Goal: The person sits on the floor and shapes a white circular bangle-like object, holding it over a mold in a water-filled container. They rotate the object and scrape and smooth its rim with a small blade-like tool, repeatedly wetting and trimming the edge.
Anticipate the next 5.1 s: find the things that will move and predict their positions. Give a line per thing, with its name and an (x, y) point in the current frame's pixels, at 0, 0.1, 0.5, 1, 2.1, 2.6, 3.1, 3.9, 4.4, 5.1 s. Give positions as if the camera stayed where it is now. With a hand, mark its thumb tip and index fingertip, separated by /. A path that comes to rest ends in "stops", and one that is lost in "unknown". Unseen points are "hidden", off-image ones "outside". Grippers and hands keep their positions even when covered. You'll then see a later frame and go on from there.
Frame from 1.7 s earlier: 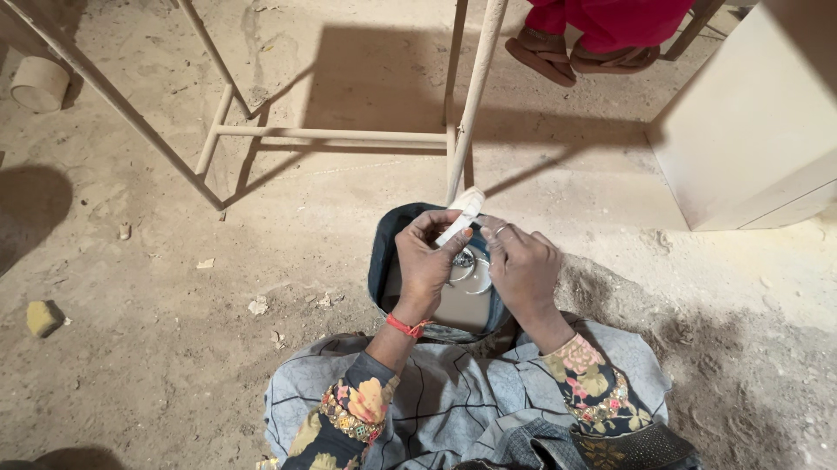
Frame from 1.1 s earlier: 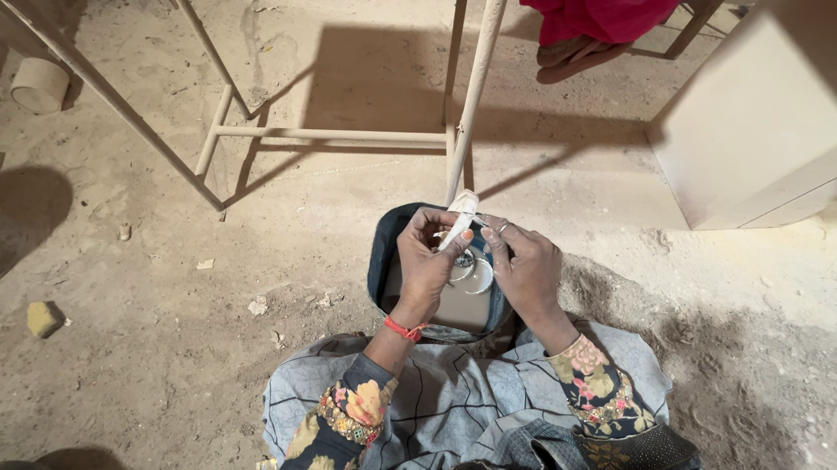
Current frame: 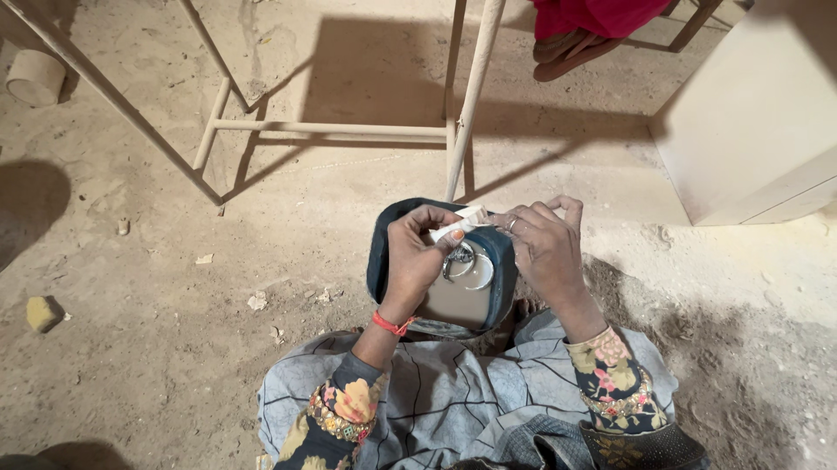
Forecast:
white bangle-like ring: (459, 223) (460, 223) (458, 223) (464, 215) (473, 217) (468, 208) stops
small thin metal blade: (489, 226) (490, 225) (490, 227) (505, 218) (502, 235) (491, 213) (491, 222) (495, 211) stops
left hand: (463, 232)/(458, 224) (464, 230)/(460, 222) (461, 232)/(459, 224) (461, 229)/(454, 217) (466, 237)/(461, 200) stops
right hand: (512, 225)/(491, 223) (513, 226)/(491, 221) (505, 226)/(491, 225) (502, 224)/(497, 204) (491, 229)/(486, 218) (495, 226)/(497, 214) (493, 225)/(489, 217) (502, 224)/(501, 214) (495, 230)/(491, 220) (503, 226)/(502, 217)

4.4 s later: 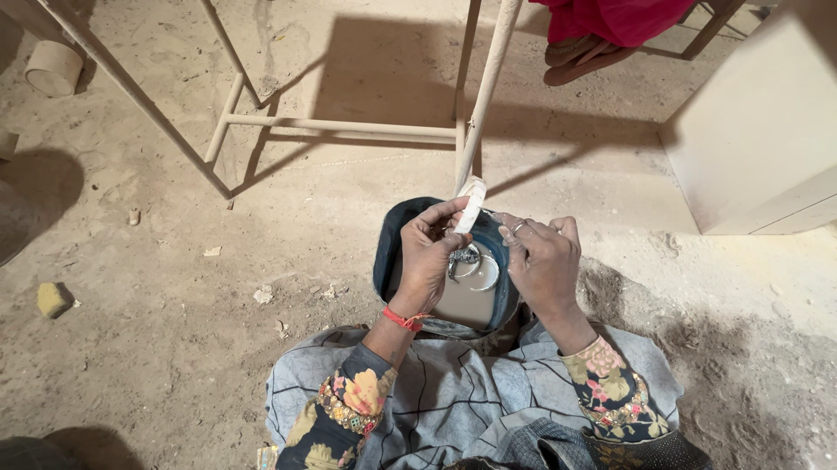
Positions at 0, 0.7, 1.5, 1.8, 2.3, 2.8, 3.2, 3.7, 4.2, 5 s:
white bangle-like ring: (468, 208) (474, 209) (488, 221) (476, 228) (481, 239) (480, 240) stops
small thin metal blade: (493, 215) (499, 216) (520, 214) (506, 230) (510, 236) (505, 237) (504, 237) (505, 240) stops
left hand: (468, 241)/(468, 203) (467, 239)/(470, 201) (495, 247)/(488, 217) (492, 239)/(488, 219) (497, 254)/(491, 230) (494, 256)/(491, 230) (493, 254)/(494, 229) (494, 260)/(493, 235) stops
right hand: (501, 231)/(498, 221) (510, 227)/(508, 218) (510, 211)/(505, 192) (502, 229)/(500, 217) (511, 233)/(494, 225) (505, 235)/(498, 234) (503, 234)/(499, 233) (501, 234)/(497, 233) (492, 241)/(490, 240) (500, 240)/(494, 235)

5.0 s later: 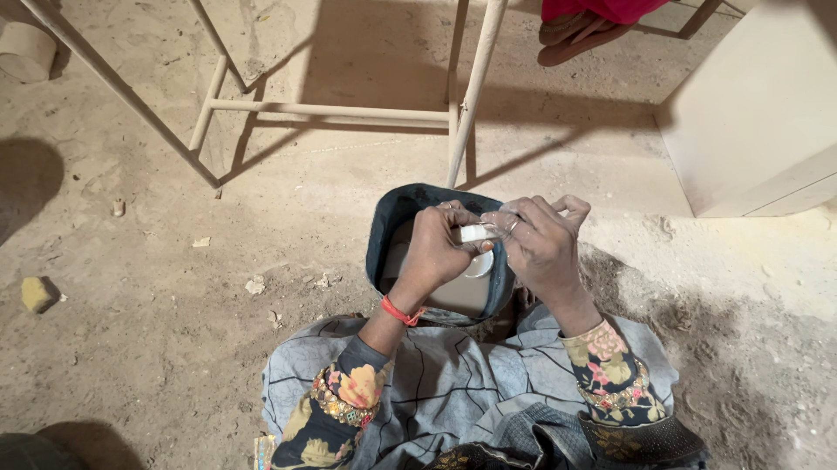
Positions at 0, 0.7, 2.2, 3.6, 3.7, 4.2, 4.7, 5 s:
white bangle-like ring: (475, 234) (472, 232) (474, 225) (467, 223) (465, 219) (462, 227) (462, 225) (462, 217)
small thin metal blade: (494, 230) (489, 233) (507, 216) (491, 222) (488, 220) (482, 230) (485, 227) (495, 217)
left hand: (489, 247)/(486, 223) (486, 246)/(479, 228) (487, 238)/(476, 222) (480, 236)/(477, 211) (483, 231)/(475, 206) (479, 236)/(479, 212) (478, 237)/(475, 212) (482, 230)/(475, 210)

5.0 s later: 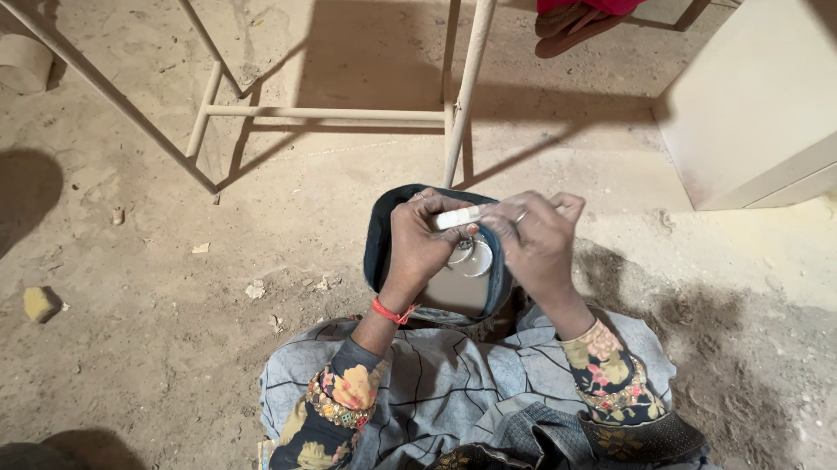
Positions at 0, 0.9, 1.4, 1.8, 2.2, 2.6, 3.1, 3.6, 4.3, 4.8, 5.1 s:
left hand: (479, 229)/(472, 209) (481, 225)/(470, 212) (476, 229)/(464, 214) (479, 231)/(465, 218) (485, 224)/(461, 217) (480, 220)/(455, 216) (482, 219)/(458, 213) (477, 224)/(455, 220) (474, 225)/(453, 223) (478, 230)/(462, 223) (479, 227)/(462, 222)
right hand: (482, 220)/(484, 220) (487, 220)/(492, 220) (499, 217)/(491, 213) (494, 213)/(494, 214) (490, 216)/(495, 216) (487, 217)/(492, 217) (483, 216)/(492, 212) (490, 217)/(495, 213) (483, 220)/(487, 213) (485, 223)/(483, 213) (486, 226)/(483, 211)

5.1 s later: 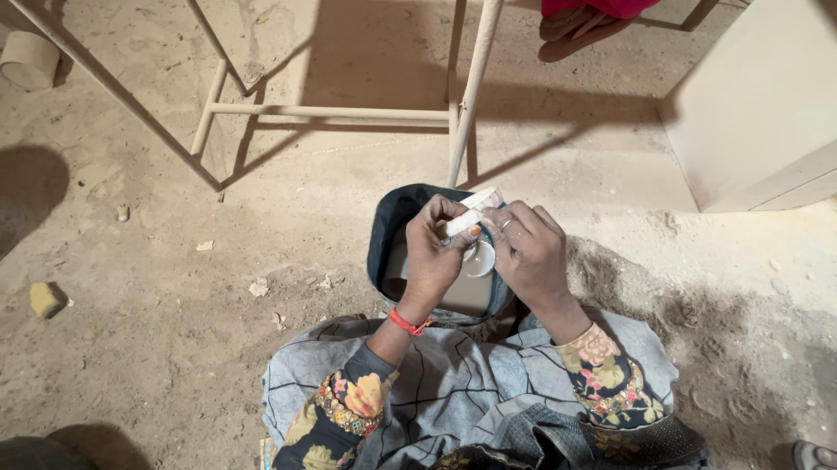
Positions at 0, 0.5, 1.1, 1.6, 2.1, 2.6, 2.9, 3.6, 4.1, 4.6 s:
white bangle-like ring: (473, 211) (471, 203) (473, 222) (472, 215) (469, 211) (462, 210) (421, 212) (399, 201) (456, 212) (462, 211)
left hand: (483, 228)/(467, 222) (478, 223)/(460, 217) (493, 230)/(475, 219) (485, 229)/(466, 224) (482, 229)/(463, 224) (472, 229)/(458, 222) (427, 229)/(414, 214) (414, 213)/(399, 203) (467, 226)/(451, 221) (473, 223)/(458, 218)
right hand: (490, 227)/(487, 211) (489, 223)/(495, 219) (493, 218)/(496, 212) (492, 217)/(498, 212) (486, 220)/(489, 213) (487, 221)/(488, 216) (449, 222)/(450, 208) (421, 214)/(422, 207) (476, 221)/(480, 216) (484, 219)/(489, 214)

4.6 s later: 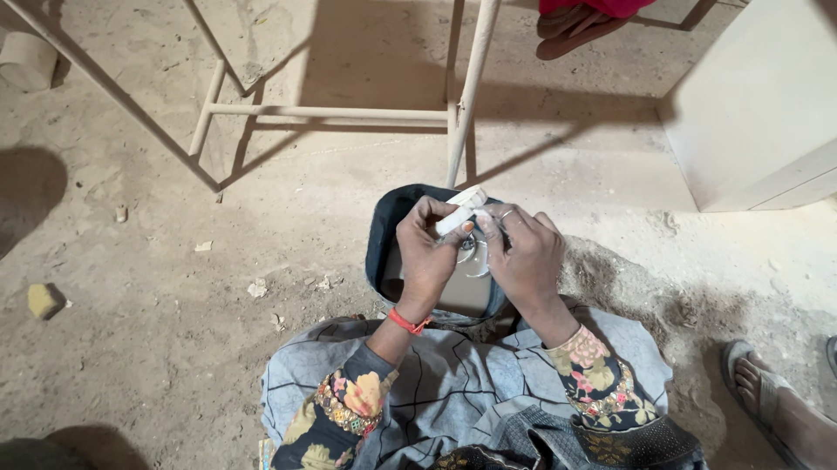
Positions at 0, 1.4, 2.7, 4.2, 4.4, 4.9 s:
white bangle-like ring: (460, 211) (468, 224) (466, 221) (686, 293) (712, 327) (684, 323)
small thin metal blade: (494, 223) (513, 224) (509, 222) hidden hidden hidden
left hand: (471, 223)/(456, 219) (483, 232)/(476, 211) (473, 234)/(472, 218) (471, 343)/(487, 322) (461, 329)/(486, 316) (473, 298)/(487, 290)
right hand: (482, 219)/(488, 214) (489, 218)/(492, 210) (491, 212)/(493, 213) (687, 288)/(686, 286) (704, 316)/(704, 314) (686, 319)/(686, 311)

